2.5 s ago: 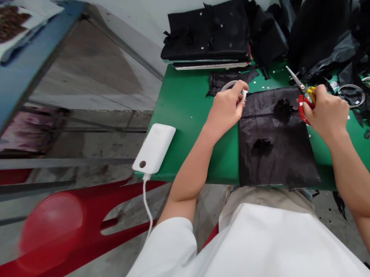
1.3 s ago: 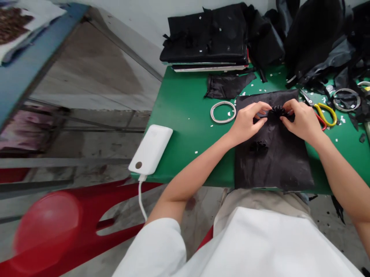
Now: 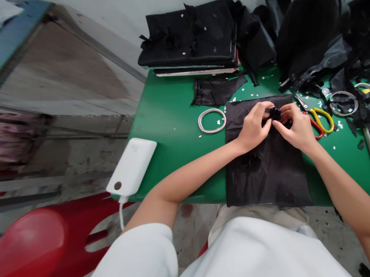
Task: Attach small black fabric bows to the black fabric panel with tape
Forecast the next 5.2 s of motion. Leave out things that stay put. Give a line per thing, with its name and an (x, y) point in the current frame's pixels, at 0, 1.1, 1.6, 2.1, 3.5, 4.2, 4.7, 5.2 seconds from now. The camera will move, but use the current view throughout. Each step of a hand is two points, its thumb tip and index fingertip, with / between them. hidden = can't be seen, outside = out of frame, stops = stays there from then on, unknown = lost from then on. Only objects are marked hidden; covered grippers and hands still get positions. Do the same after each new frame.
small black fabric bow: (275, 114) (283, 121) (278, 116) (279, 111) (278, 120) stops
left hand: (268, 120)/(273, 108) (271, 125)/(283, 115) (269, 121)/(279, 111) (271, 114)/(270, 106) (278, 118)/(277, 117) (279, 118)/(273, 124) (280, 116)/(267, 124) (280, 119)/(272, 126)
right hand: (274, 123)/(279, 114) (279, 127)/(274, 112) (277, 123)/(278, 110) (281, 118)/(281, 103) (276, 126)/(273, 128) (276, 126)/(270, 129) (281, 125)/(275, 119) (280, 119)/(281, 117)

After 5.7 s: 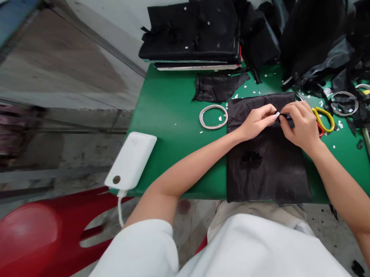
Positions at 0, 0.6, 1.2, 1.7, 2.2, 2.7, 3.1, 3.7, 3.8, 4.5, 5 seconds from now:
right hand: (282, 116)/(279, 117) (281, 118)/(279, 122) (282, 118)/(281, 125) (281, 117)/(280, 124) (280, 118)/(281, 117) (279, 122)/(281, 121) (280, 118)/(284, 124) (280, 120)/(286, 126) (280, 121)/(286, 127) (279, 122)/(283, 128) (278, 123)/(282, 128)

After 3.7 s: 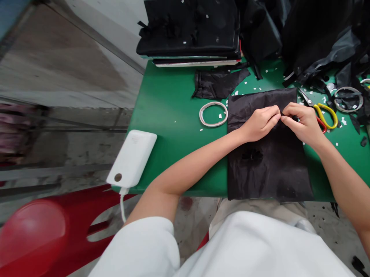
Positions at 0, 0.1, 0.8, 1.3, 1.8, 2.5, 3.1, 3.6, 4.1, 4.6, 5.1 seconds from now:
small black fabric bow: (282, 115) (281, 115) (281, 115) (280, 116) (280, 116) (280, 115) (279, 115) (280, 113) (280, 112) (278, 102) (280, 106)
left hand: (281, 116)/(276, 122) (280, 116)/(275, 122) (281, 116)/(275, 122) (279, 116)/(272, 122) (280, 116)/(273, 123) (279, 116)/(274, 121) (278, 115)/(273, 120) (276, 106)/(266, 110) (271, 111)/(278, 108) (276, 106)/(272, 110) (276, 111)/(274, 113)
right hand: (282, 117)/(288, 123) (281, 118)/(287, 124) (280, 119)/(285, 125) (280, 120)/(284, 125) (280, 120)/(284, 125) (279, 119)/(282, 125) (279, 118)/(282, 125) (282, 112)/(287, 119) (281, 108)/(286, 119) (286, 103)/(284, 119) (290, 109)/(287, 109)

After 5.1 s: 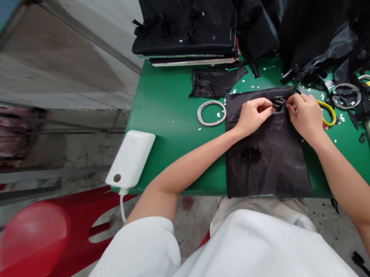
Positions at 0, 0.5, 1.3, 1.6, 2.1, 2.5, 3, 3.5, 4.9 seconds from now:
small black fabric bow: (279, 104) (279, 109) (278, 109) (278, 111) (276, 111) (276, 112) (276, 112) (278, 114) (275, 112)
left hand: (274, 109)/(272, 111) (272, 115)/(272, 118) (273, 114)/(274, 119) (271, 117)/(272, 119) (270, 118)/(277, 107) (270, 117)/(274, 112) (259, 114)/(271, 105) (264, 116)/(278, 108) (270, 117)/(275, 108)
right hand: (289, 106)/(285, 106) (291, 110)/(287, 109) (281, 113)/(280, 115) (281, 114)/(280, 116) (280, 114)/(281, 114) (280, 114)/(284, 116) (289, 117)/(284, 111) (294, 115)/(286, 110) (280, 118)/(283, 116)

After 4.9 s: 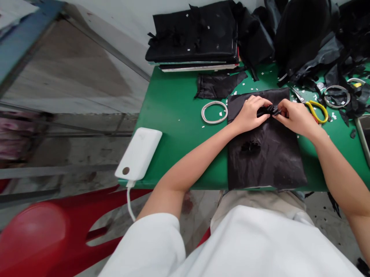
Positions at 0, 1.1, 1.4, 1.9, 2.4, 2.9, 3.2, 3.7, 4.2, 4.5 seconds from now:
scissors with red and yellow handles: (310, 109) (310, 109) (310, 109) (303, 106) (315, 97) (276, 108) (274, 109) stops
white tape roll: (214, 112) (214, 112) (214, 112) (213, 108) (210, 95) (228, 87) (237, 92) (237, 93) (237, 95) (241, 100)
left hand: (267, 115)/(271, 107) (264, 114)/(269, 108) (260, 107)/(265, 102) (218, 117)/(221, 112) (216, 100)/(216, 100) (233, 93)/(228, 78) (243, 105)/(241, 85) (245, 109)/(242, 87) (248, 111)/(244, 97) (250, 115)/(249, 102)
right hand: (276, 116)/(278, 114) (275, 115)/(279, 114) (288, 107)/(287, 104) (304, 113)/(316, 104) (309, 102)/(318, 107) (271, 111)/(287, 112) (267, 114)/(282, 112) (267, 115)/(280, 110) (269, 117)/(278, 106) (270, 116)/(277, 106)

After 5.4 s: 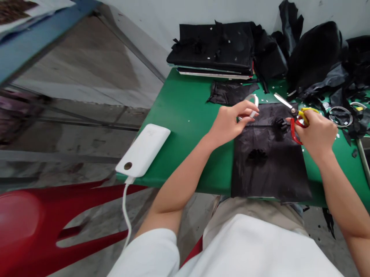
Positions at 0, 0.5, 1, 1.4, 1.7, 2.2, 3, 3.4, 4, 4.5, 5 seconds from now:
scissors with red and yellow handles: (296, 115) (308, 122) (311, 127) stops
white tape roll: (254, 105) (217, 116) stops
small black fabric bow: (257, 155) (257, 155) (268, 140) (267, 140) (268, 139) (273, 127) (276, 132) (275, 131) (271, 134) (271, 135) (269, 136)
left hand: (250, 119)/(255, 113) (245, 130)/(249, 116) (256, 148)/(264, 137) (265, 146)/(270, 131) (267, 142)/(267, 127) (271, 140)/(264, 124) (264, 136)/(276, 130) (268, 133)/(272, 121) (268, 130)/(269, 129) (270, 134)/(269, 129) (274, 134)/(261, 126)
right hand: (291, 119)/(299, 119) (305, 126)/(320, 129) (273, 140)/(278, 134) (268, 141)/(268, 135) (267, 146)/(273, 135) (273, 131)/(280, 129) (270, 136)/(271, 132) (275, 133)/(275, 138) (274, 136)/(273, 143) (272, 138)/(271, 143) (272, 140)/(273, 148)

